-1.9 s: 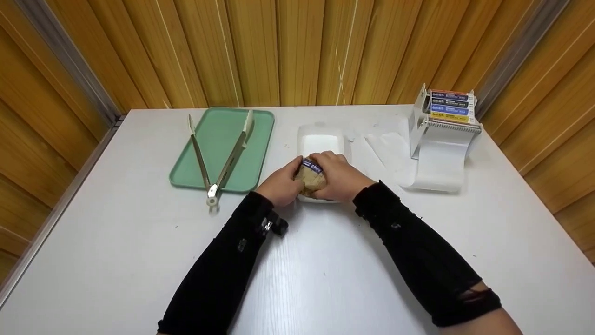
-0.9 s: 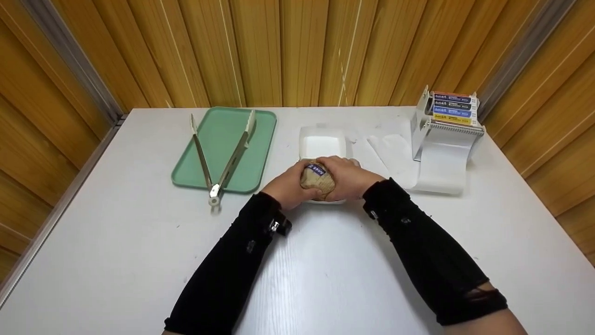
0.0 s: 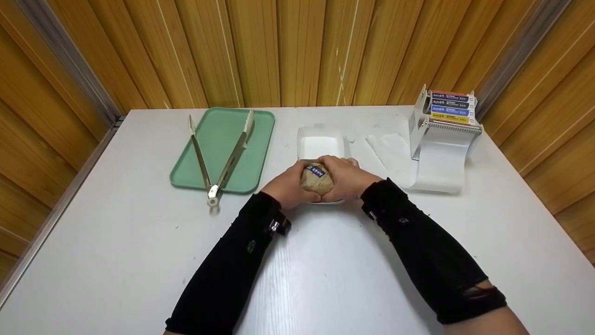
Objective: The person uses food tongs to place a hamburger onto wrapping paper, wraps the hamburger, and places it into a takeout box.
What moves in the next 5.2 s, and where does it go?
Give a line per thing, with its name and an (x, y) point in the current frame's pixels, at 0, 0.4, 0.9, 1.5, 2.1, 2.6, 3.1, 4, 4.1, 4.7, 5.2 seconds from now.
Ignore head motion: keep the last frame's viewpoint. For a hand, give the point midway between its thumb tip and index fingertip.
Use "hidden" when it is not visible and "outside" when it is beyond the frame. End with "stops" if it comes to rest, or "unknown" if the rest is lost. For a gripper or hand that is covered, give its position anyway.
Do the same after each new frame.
left hand: (322, 183) (324, 184) (323, 183) (314, 177) (312, 170) (309, 169) (318, 167) unknown
right hand: (320, 186) (320, 187) (318, 187) (331, 180) (331, 177) (334, 168) (349, 141) (345, 138) (344, 138) (341, 133) (342, 143)

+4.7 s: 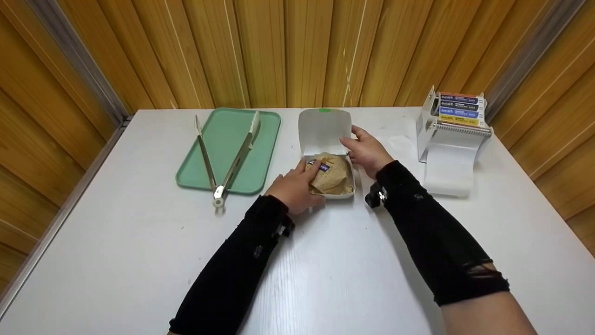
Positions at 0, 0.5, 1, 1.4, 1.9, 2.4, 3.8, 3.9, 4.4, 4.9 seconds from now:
green and white clamshell takeout box: (326, 156) (330, 162) (329, 167) (328, 169) stops
right hand: (348, 134) (349, 144) (348, 151) (354, 159) (351, 156) (350, 167) (346, 176) (345, 178) (347, 182) (353, 181)

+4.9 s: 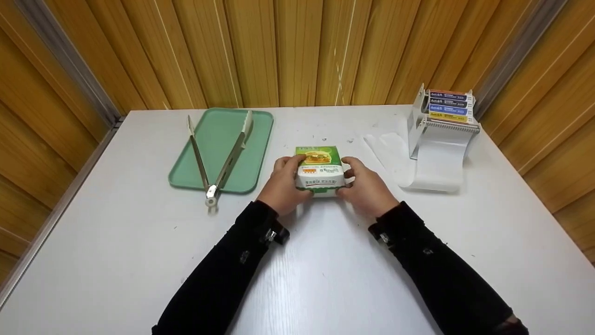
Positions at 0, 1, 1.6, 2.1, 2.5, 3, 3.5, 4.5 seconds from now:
right hand: (344, 178) (334, 179) stops

